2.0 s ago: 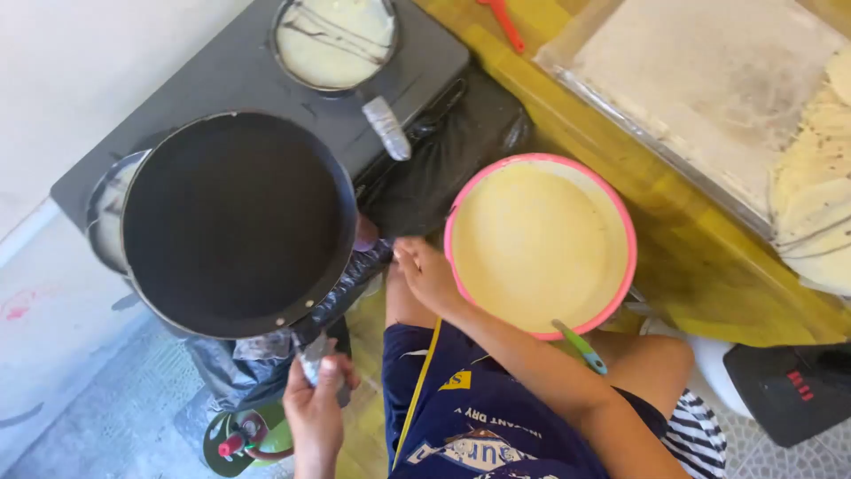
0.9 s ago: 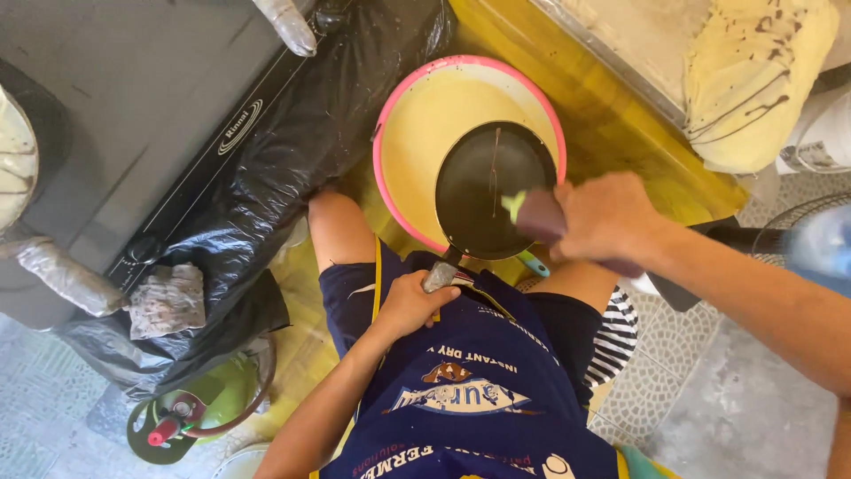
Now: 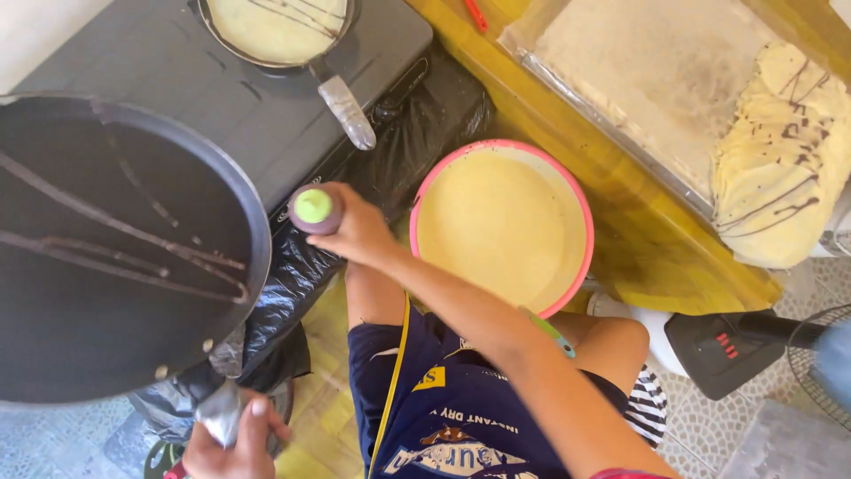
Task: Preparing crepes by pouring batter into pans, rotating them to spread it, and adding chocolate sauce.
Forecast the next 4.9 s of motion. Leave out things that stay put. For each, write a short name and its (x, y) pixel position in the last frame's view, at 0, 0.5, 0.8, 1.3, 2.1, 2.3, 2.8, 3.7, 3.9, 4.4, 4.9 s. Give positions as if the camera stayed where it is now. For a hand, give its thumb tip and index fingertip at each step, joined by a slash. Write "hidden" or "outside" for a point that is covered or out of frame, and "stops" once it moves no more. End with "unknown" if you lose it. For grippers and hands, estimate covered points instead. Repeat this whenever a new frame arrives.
black frying pan with wrapped handle: (100, 246) (446, 234) (470, 233) (498, 219) (483, 202) (504, 179) (550, 258) (513, 231) (535, 223) (540, 237) (511, 217)
ladle with green handle: (552, 333) (534, 317) (589, 291) (625, 294) (641, 263) (634, 281) (616, 265) (618, 275) (585, 296) (548, 309) (544, 317)
left hand: (257, 404)/(270, 414) (419, 347)/(409, 361) (437, 322)/(414, 338) (450, 287)/(431, 298) (458, 305)/(458, 316) (485, 296)/(476, 304) (503, 307)/(483, 321) (457, 296)/(422, 292) (458, 287)/(420, 292) (461, 277)/(439, 287) (447, 281)/(430, 286)
right hand: (310, 243)/(321, 189) (552, 336)/(516, 300) (597, 298)/(597, 303) (657, 328)/(658, 309) (664, 306)/(660, 280) (675, 332)/(674, 311) (641, 321)/(652, 300) (642, 327)/(648, 314) (609, 332)/(613, 330) (566, 330)/(567, 332) (533, 327)/(557, 317)

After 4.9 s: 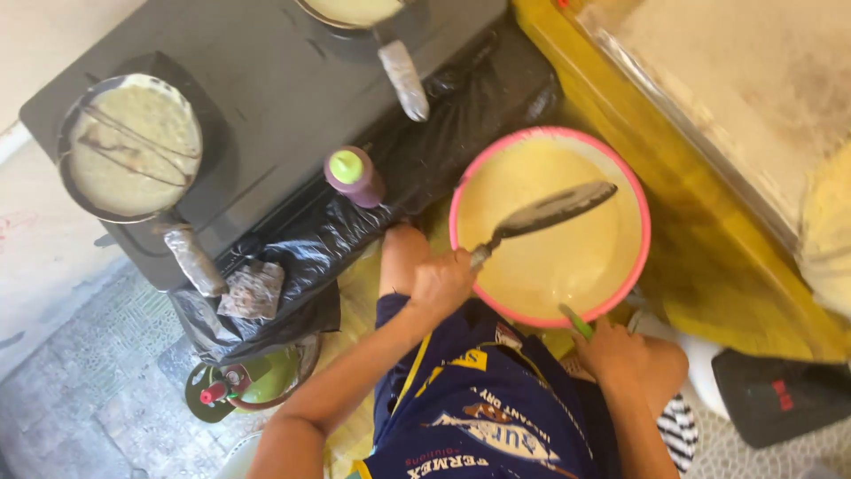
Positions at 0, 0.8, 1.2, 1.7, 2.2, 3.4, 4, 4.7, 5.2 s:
black frying pan with wrapped handle: (555, 210) (495, 94) outside (347, 0) stops
black frying pan with wrapped handle: (352, 7) outside (682, 9) outside outside (239, 210) (543, 261) (421, 149) (251, 158)
chocolate sauce squeeze bottle with green cap: (354, 177) (354, 177) (354, 177) hidden hidden (365, 164) (606, 256) (575, 180) hidden
ladle with green handle: (573, 319) (589, 331) (589, 331) (589, 331) (589, 331) (589, 331) (589, 331) (589, 331) hidden
left hand: (478, 265)/(460, 268) (473, 204)/(472, 225) (398, 54)/(407, 80) (365, 120)/(411, 157) (423, 264)/(443, 286) (305, 345)/(302, 352) (489, 350)/(478, 354) (415, 307)/(405, 314) (352, 355)/(341, 334)
right hand: (559, 326)/(587, 321) outside (706, 206)/(660, 176) outside outside (338, 182)/(381, 141) (594, 286)/(624, 249) (543, 205)/(599, 137) (394, 223)/(404, 160)

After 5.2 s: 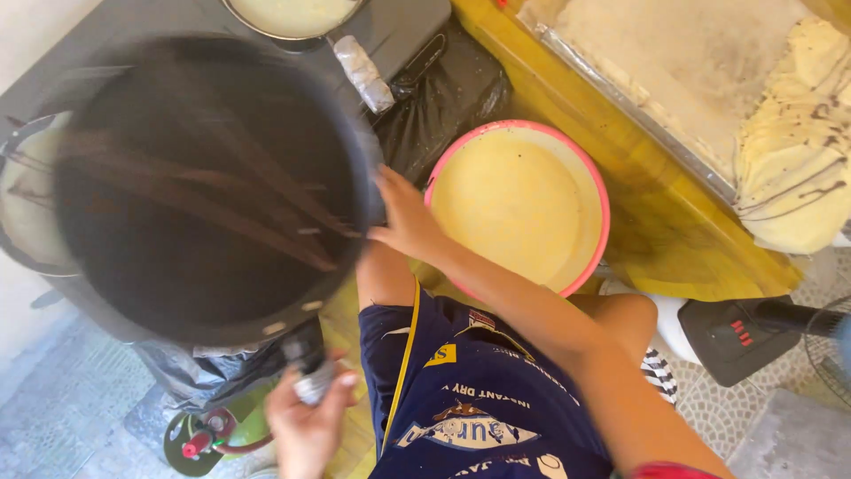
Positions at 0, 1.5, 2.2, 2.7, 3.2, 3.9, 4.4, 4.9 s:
black frying pan with wrapped handle: (215, 189) (532, 195) (581, 180) (622, 254) (639, 246) (626, 232) (654, 263) (577, 222)
ladle with green handle: hidden (614, 228) (622, 251) (621, 249) (670, 258) (649, 287) (652, 238) (613, 273)
left hand: (351, 375)/(336, 356) (469, 251)/(457, 268) (515, 278)/(509, 295) (529, 297)/(509, 310) (523, 322)/(505, 328) (517, 314)/(505, 326) (520, 338)/(510, 345) (459, 281)/(439, 273)
right hand: (370, 236)/(372, 171) (680, 292)/(671, 264) (711, 330)/(689, 301) (663, 317)/(667, 287) (727, 350)/(728, 312) (731, 385)/(726, 346) (703, 325)/(711, 298) (647, 317)/(644, 311)

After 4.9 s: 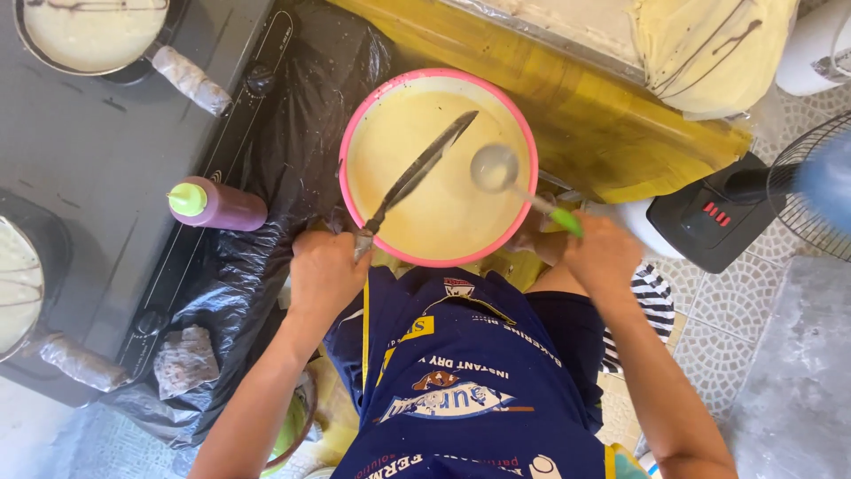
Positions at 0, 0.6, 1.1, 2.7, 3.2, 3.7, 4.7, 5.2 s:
black frying pan with wrapped handle: (428, 162) (424, 159) (424, 158) (24, 264) stops
black frying pan with wrapped handle: (13, 286) (13, 286) (13, 286) (604, 31) outside outside (115, 297) (398, 195)
chocolate sauce squeeze bottle with green cap: (218, 205) (218, 205) (218, 205) (218, 205) (218, 205) (218, 205) (222, 197) (441, 230)
ladle with green handle: (532, 198) (500, 238) (517, 248) stops
left hand: (371, 255)/(349, 253) (365, 250)/(349, 263) (407, 255)/(395, 256) unknown
right hand: (577, 232)/(575, 226) (512, 265)/(511, 241) (425, 260)/(426, 243) (639, 159)/(607, 140) (758, 21)/outside outside (211, 232)/(222, 167) (437, 252)/(433, 200)

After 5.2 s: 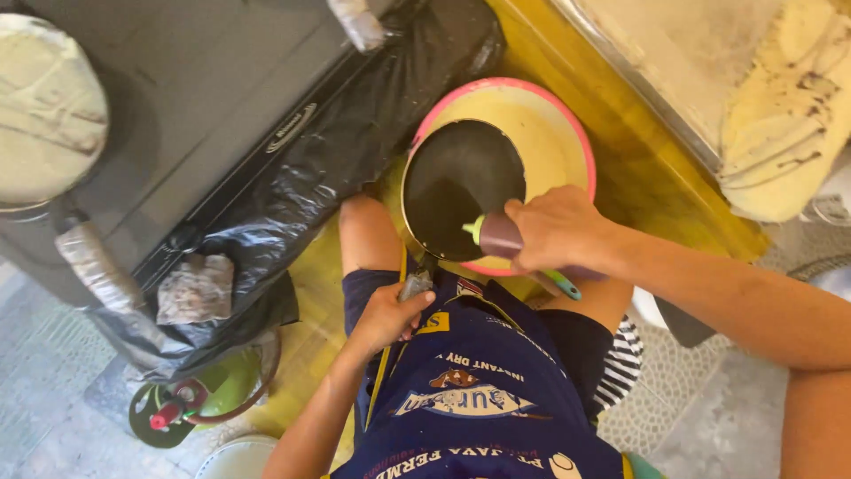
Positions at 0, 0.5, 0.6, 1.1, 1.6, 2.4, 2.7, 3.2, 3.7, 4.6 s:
black frying pan with wrapped handle: (464, 190) (507, 189) (500, 176) (62, 97) (441, 151) (524, 186) (480, 179) (504, 169) (494, 146) (569, 187)
chocolate sauce squeeze bottle with green cap: (519, 239) (599, 229) (595, 240) (328, 140) (312, 144) stops
ladle with green handle: (560, 281) (560, 281) (560, 281) (560, 281) (560, 281) (536, 267) (555, 234) (599, 238) (599, 191) (615, 208)
left hand: (429, 296)/(417, 314) (462, 287)/(448, 300) (454, 282)/(436, 297) (263, 297)/(267, 301) (407, 301)/(397, 311) (470, 281)/(443, 299) (428, 269)/(402, 293) (441, 235)/(412, 248) (450, 218)/(438, 240) (513, 238)/(500, 261)
right hand: (514, 259)/(516, 208) (580, 259)/(598, 206) (571, 257)/(595, 211) (323, 173)/(329, 114) (572, 130)/(570, 120) (552, 279)/(554, 267) (578, 255)/(574, 255) (653, 283)/(658, 262) (659, 264)/(657, 235) (673, 286)/(675, 258)

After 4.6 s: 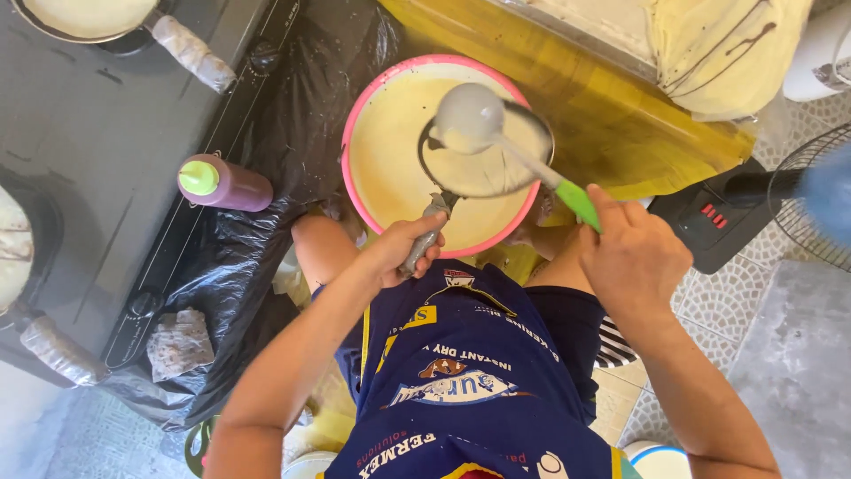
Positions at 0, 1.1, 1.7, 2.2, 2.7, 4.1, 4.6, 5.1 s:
black frying pan with wrapped handle: (86, 11) (86, 11) (86, 11) (86, 11) outside outside outside outside
black frying pan with wrapped handle: (485, 149) (433, 147) (446, 159) (437, 152) (418, 179) outside stops
ladle with green handle: (525, 158) (544, 194) (500, 229) (489, 236) (505, 245) (505, 245) (505, 245) hidden
left hand: (443, 216)/(441, 242) (382, 240)/(355, 241) (376, 238)/(359, 255) (388, 230)/(370, 251) (413, 253)/(403, 270) (250, 163)/(335, 163) (356, 195)/(393, 215) (458, 182)/(426, 144)
right hand: (604, 222)/(596, 193) (590, 234)/(590, 218) (525, 250)/(523, 243) (483, 228)/(491, 221) (169, 26)/(201, 46) (786, 9)/outside outside (469, 125)/(425, 175)

